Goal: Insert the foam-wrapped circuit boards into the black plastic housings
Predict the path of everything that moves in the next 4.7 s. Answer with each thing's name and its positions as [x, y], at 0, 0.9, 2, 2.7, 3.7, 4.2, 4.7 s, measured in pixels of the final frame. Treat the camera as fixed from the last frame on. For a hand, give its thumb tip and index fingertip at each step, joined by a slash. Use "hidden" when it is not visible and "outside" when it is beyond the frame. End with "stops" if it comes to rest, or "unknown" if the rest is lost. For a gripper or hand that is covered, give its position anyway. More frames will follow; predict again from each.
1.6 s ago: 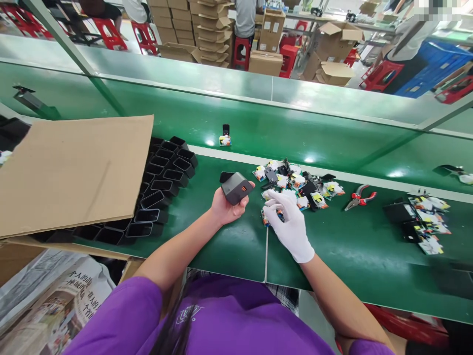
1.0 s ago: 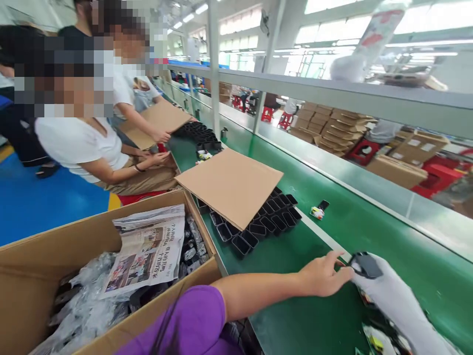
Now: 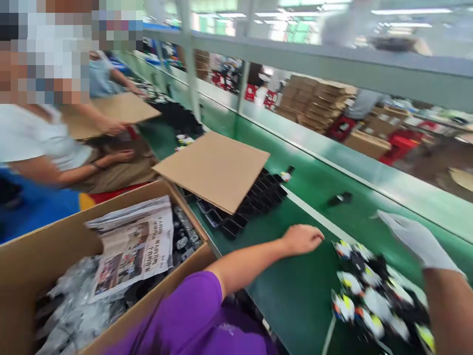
black plastic housing: hidden hidden [320, 246] [325, 286] [327, 296] [321, 283] [316, 269]
foam-wrapped circuit board with black cap: hidden hidden [373, 297] [372, 310] [357, 305] [387, 312] [408, 321]
left hand: [318, 239]/[321, 240] [298, 224]/[304, 217] [319, 256]/[334, 241] [345, 315]/[339, 291] [357, 308]/[338, 302] [332, 304]/[338, 282] [321, 293]/[325, 262]

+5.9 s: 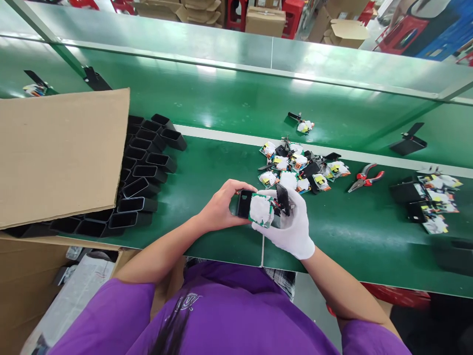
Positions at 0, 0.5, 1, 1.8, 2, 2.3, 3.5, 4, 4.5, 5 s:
black plastic housing: [243, 204] [241, 208] [240, 210] [241, 207] [241, 207] [240, 207] [240, 209] [240, 209] [246, 208] [256, 196]
foam-wrapped circuit board with black cap: [262, 209] [256, 211] [256, 212] [257, 208] [255, 208] [255, 209] [253, 210] [253, 208] [254, 208] [256, 199]
left hand: [253, 218]/[251, 191] [250, 219]/[253, 193] [254, 222]/[254, 195] [255, 220]/[255, 195] [254, 220]/[255, 195] [253, 219]/[255, 194] [251, 216]/[256, 192] [256, 223]/[256, 191] [255, 220]/[255, 194] [252, 206]/[255, 184]
right hand: [252, 223]/[278, 185] [248, 224]/[266, 190] [247, 224]/[266, 191] [250, 219]/[275, 187] [248, 219]/[268, 186] [248, 219]/[265, 188] [246, 222]/[262, 187] [258, 219]/[263, 176] [241, 219]/[247, 181] [246, 207]/[250, 178]

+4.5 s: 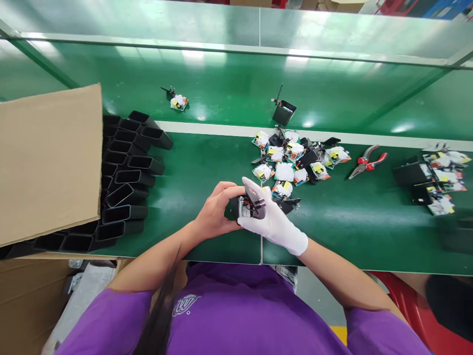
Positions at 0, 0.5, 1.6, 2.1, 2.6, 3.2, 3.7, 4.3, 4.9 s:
black plastic housing: [239, 207] [247, 197] [238, 204] [210, 223] [143, 217] [155, 184] [169, 179] [199, 210] [207, 217]
foam-wrapped circuit board with black cap: [248, 207] [250, 197] hidden hidden hidden hidden hidden hidden hidden
left hand: [251, 219]/[247, 193] [245, 205]/[248, 180] [243, 200]/[245, 174] [246, 202]/[250, 176] [195, 166]/[223, 159] [186, 165]/[198, 166] [189, 159]/[206, 161] [233, 195]/[234, 160] [219, 190]/[223, 163]
right hand: [235, 220]/[239, 178] [239, 207]/[242, 174] [241, 203]/[239, 171] [244, 200]/[244, 174] [245, 200]/[247, 171] [243, 200]/[231, 192] [241, 200]/[234, 183] [229, 192]/[223, 161] [243, 184]/[242, 161]

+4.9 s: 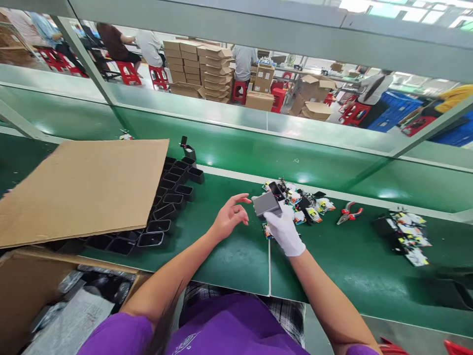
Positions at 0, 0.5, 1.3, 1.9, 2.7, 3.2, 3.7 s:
black plastic housing: [266, 203] [239, 171] [215, 150] stops
black plastic housing: [196, 175] [196, 175] [196, 174] [229, 192] [242, 211] [242, 206] [258, 227]
left hand: [246, 212]/[247, 196] [237, 194]/[239, 193] [236, 199]/[238, 198] [238, 198]/[229, 186] [238, 214]/[252, 205] [242, 217]/[247, 196] [258, 259]/[265, 219]
right hand: [263, 209]/[259, 196] [262, 160]/[248, 170] [204, 172]/[206, 163] [239, 187]/[240, 188] [258, 212]/[256, 199] [260, 215]/[257, 211] [267, 206]/[256, 209]

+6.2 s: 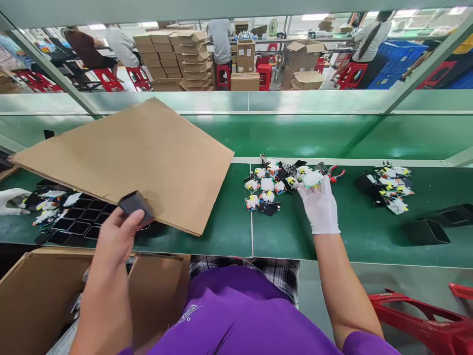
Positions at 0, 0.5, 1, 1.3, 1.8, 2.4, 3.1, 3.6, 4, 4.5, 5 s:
black plastic housing: [136, 208] [184, 228] [199, 226] [195, 231] [203, 232] [205, 239] [261, 238] [234, 195] [235, 214] [229, 180] [229, 185]
foam-wrapped circuit board with black cap: [312, 178] [258, 201] [255, 208] [262, 216] [252, 228] [258, 217] [310, 220] [297, 229] [298, 215] [248, 175] [249, 173]
brown cardboard sheet: [137, 163] [169, 176] [185, 187] [185, 194] [179, 188] [187, 199] [238, 199] [236, 195] [239, 206] stops
left hand: [148, 206]/[139, 203] [198, 233]/[187, 223] [209, 228]/[201, 222] [205, 235]/[198, 229] [213, 238]/[201, 231] [212, 246]/[206, 239] [269, 249]/[261, 233] [238, 204]/[235, 189] [238, 224]/[238, 202] [234, 189]/[229, 179] [235, 193]/[231, 177]
right hand: [325, 172]/[314, 174] [261, 199]/[257, 200] [256, 204]/[254, 210] [265, 214]/[260, 213] [249, 224]/[247, 230] [256, 212]/[253, 219] [314, 215]/[302, 217] [298, 226]/[293, 221] [292, 215]/[293, 208] [248, 169]/[249, 172] [249, 175]/[248, 168]

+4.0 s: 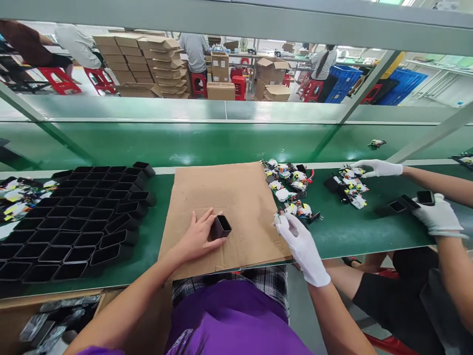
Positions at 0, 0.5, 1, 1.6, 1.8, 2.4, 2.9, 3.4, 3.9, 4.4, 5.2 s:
black plastic housing: [220, 227] [212, 192] [212, 197] [215, 200] [216, 198] [217, 199] [213, 201] [219, 204] [218, 205] stops
foam-wrapped circuit board with black cap: [281, 221] [231, 185] [232, 184] [230, 185] [228, 185] [231, 189] [228, 194] [232, 191] [232, 190] [224, 191] [220, 188]
left hand: [224, 237]/[223, 213] [217, 200]/[212, 190] [219, 205]/[213, 188] [221, 207]/[215, 191] [221, 208]/[216, 191] [221, 210]/[218, 191] [223, 209]/[210, 198] [222, 211]/[212, 203] [224, 214]/[219, 197] [223, 217]/[224, 201] [223, 215]/[220, 197]
right hand: [276, 222]/[276, 214] [230, 179]/[231, 182] [232, 186]/[230, 178] [231, 189]/[228, 175] [232, 188]/[226, 176] [230, 193]/[230, 177] [228, 195]/[225, 182] [232, 185]/[232, 184] [233, 182]/[234, 183] [228, 183]/[221, 197] [224, 196]/[226, 194]

